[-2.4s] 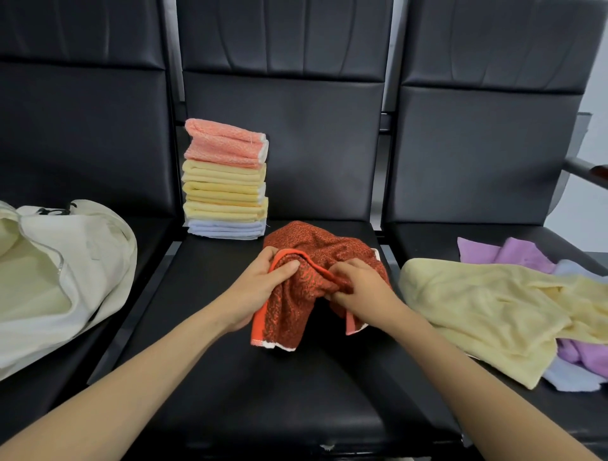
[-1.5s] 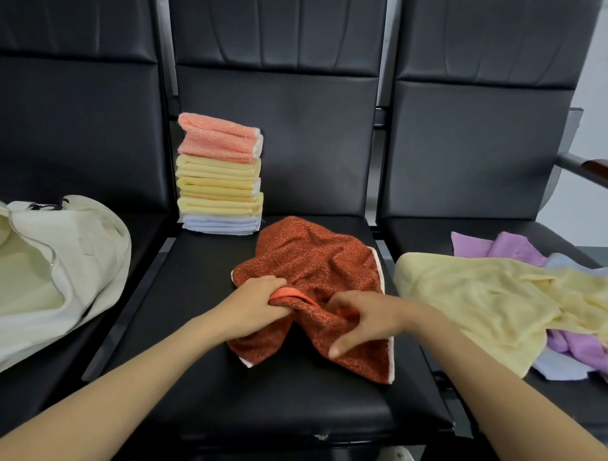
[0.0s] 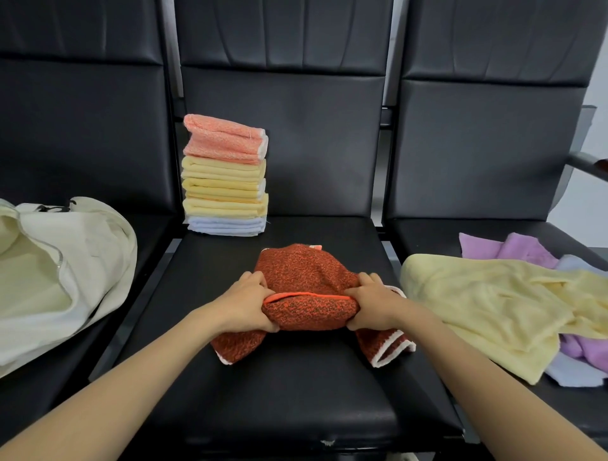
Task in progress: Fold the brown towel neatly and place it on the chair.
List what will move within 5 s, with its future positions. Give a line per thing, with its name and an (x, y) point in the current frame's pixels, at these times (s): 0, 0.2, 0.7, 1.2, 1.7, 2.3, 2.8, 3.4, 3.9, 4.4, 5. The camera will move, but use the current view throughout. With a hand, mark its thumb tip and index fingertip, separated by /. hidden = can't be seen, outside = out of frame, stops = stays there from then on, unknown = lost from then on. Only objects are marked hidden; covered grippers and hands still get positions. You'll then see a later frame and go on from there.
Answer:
brown towel with orange trim: (306, 297) (307, 293) (317, 279) (307, 198) (295, 275) (301, 303) (294, 305) (304, 319) (301, 301) (305, 338) (302, 338)
left hand: (282, 330)/(278, 316) (280, 323)/(269, 304) (273, 272)/(284, 247) (218, 149)/(231, 114) (248, 304)/(245, 279) (250, 287)/(243, 298) (247, 231)/(255, 237) (243, 300)/(235, 298) (223, 237)/(229, 233) (229, 297)/(225, 290) (227, 277)/(205, 267)
right hand: (345, 324)/(339, 302) (349, 316)/(348, 296) (357, 273)/(368, 260) (375, 152)/(380, 136) (347, 306)/(341, 277) (339, 305)/(339, 305) (303, 293)/(308, 292) (352, 313)/(359, 303) (366, 239)/(370, 234) (360, 283)/(363, 281) (353, 274)/(371, 265)

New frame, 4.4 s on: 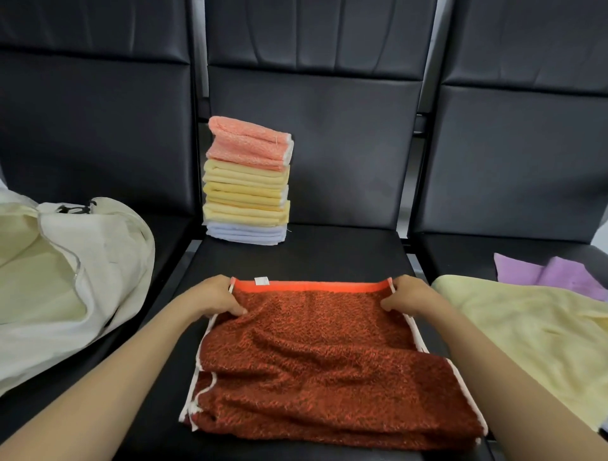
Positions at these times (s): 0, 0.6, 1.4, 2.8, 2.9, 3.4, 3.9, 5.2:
brown towel with orange trim: (325, 361) (321, 360) (334, 344) (326, 187) (325, 213) (320, 376) (320, 358) (308, 343)
left hand: (246, 312)/(242, 303) (246, 290)/(222, 276) (225, 254)/(229, 254) (160, 129)/(172, 135) (175, 180)/(185, 186) (219, 308)/(209, 320) (236, 297)/(229, 306) (234, 306)/(226, 298)
right hand: (386, 305)/(389, 303) (378, 293)/(398, 284) (433, 278)/(439, 275) (507, 148)/(507, 164) (487, 178)/(482, 190) (424, 317)/(435, 331) (408, 316)/(414, 321) (404, 303)/(409, 301)

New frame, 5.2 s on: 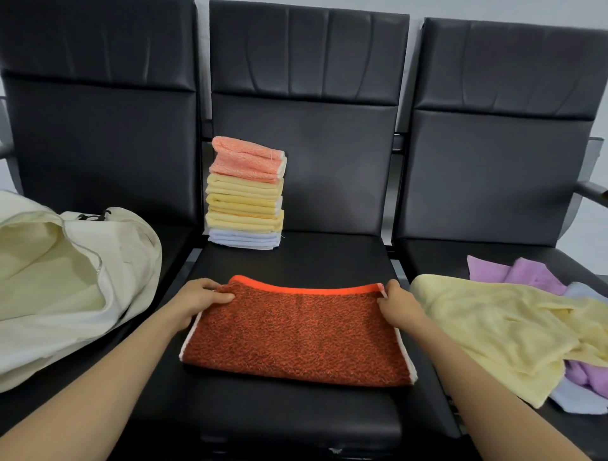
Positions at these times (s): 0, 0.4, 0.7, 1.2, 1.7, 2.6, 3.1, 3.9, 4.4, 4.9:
brown towel with orange trim: (299, 333) (299, 333) (299, 334) (301, 334) (281, 323) (316, 333) (319, 327) (314, 332) (316, 307) (317, 285)
left hand: (233, 300)/(226, 294) (236, 312)/(217, 280) (240, 293)/(240, 288) (244, 312)/(218, 295) (228, 284)/(233, 282) (341, 296)/(342, 302) (300, 286)/(304, 282) (300, 315)/(263, 298) (304, 290)/(287, 284) (294, 305)/(297, 247)
right hand: (383, 297)/(388, 295) (377, 295)/(382, 292) (376, 300)/(381, 296) (384, 304)/(389, 285) (299, 348)/(282, 327) (351, 290)/(351, 319) (345, 318)/(341, 314) (317, 313)/(350, 288) (334, 301)/(338, 299) (340, 314)/(335, 262)

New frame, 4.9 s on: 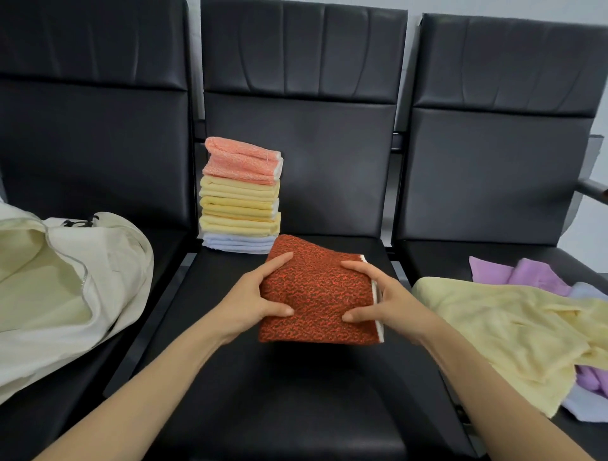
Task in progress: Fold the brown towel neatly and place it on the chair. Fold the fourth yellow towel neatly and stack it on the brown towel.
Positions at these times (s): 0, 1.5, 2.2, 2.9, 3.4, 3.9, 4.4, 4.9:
brown towel with orange trim: (318, 293) (326, 275) (335, 234) stops
yellow towel: (513, 328) (513, 328) (513, 328) (513, 328) (513, 328) (529, 331) (509, 323) (448, 256)
left hand: (294, 314)/(297, 252) (282, 257)/(277, 237) (320, 236)/(330, 226) (316, 245)/(316, 230) (410, 288)/(415, 280) (483, 342)/(486, 342) (521, 271)/(520, 270) (453, 221)/(457, 226)
right hand: (343, 323)/(337, 267) (362, 260)/(353, 262) (363, 235)/(358, 225) (355, 245)/(346, 230) (452, 273)/(455, 260) (533, 326)/(525, 324) (543, 268)/(532, 253) (524, 233)/(514, 215)

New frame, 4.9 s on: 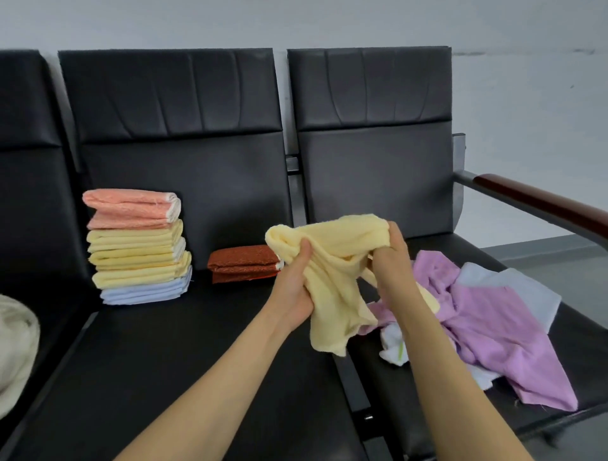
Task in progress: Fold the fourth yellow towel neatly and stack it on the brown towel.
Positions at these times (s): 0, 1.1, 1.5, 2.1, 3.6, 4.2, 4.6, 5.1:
yellow towel: (337, 266) (222, 326) (217, 329) (215, 337) (214, 330) (214, 346) (211, 361) (219, 348)
left hand: (311, 239)/(324, 241) (163, 394)/(181, 368) (163, 308)/(169, 318) (185, 312)/(193, 315) (192, 341)/(190, 330) (199, 403)/(198, 389) (188, 336)/(198, 325) (183, 379)/(194, 365)
right hand: (370, 239)/(361, 224) (203, 385)/(203, 363) (219, 287)/(211, 300) (185, 329)/(194, 326) (224, 325)/(217, 317) (266, 316)/(251, 304) (175, 389)/(187, 342) (233, 320)/(207, 310)

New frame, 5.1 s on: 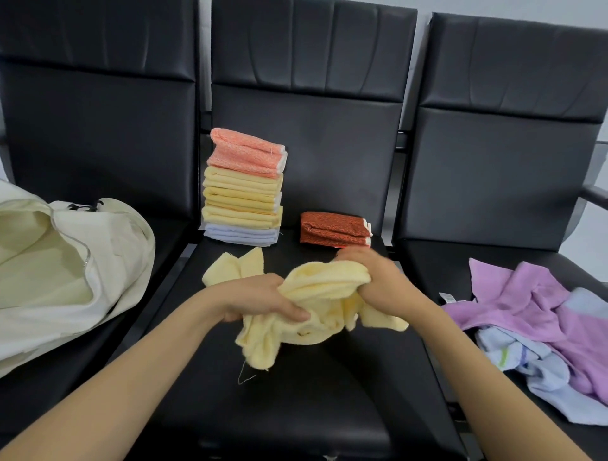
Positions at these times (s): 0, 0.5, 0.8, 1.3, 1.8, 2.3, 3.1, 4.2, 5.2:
yellow towel: (309, 302) (297, 322) (316, 310) (323, 315) (336, 282) (325, 294) (308, 322) (298, 347) (299, 346)
left hand: (310, 318)/(314, 309) (304, 275)/(312, 271) (303, 333)/(307, 320) (295, 312)/(298, 292) (286, 255)/(301, 235) (259, 188)/(269, 191) (238, 345)/(237, 331) (242, 320)/(239, 310) (228, 278)/(219, 280)
right hand: (351, 278)/(328, 262) (315, 338)/(299, 312) (363, 281)/(339, 266) (365, 340)/(352, 308) (388, 274)/(384, 261) (426, 205)/(419, 194) (368, 370)/(357, 338) (352, 319)/(353, 316) (376, 276)/(377, 281)

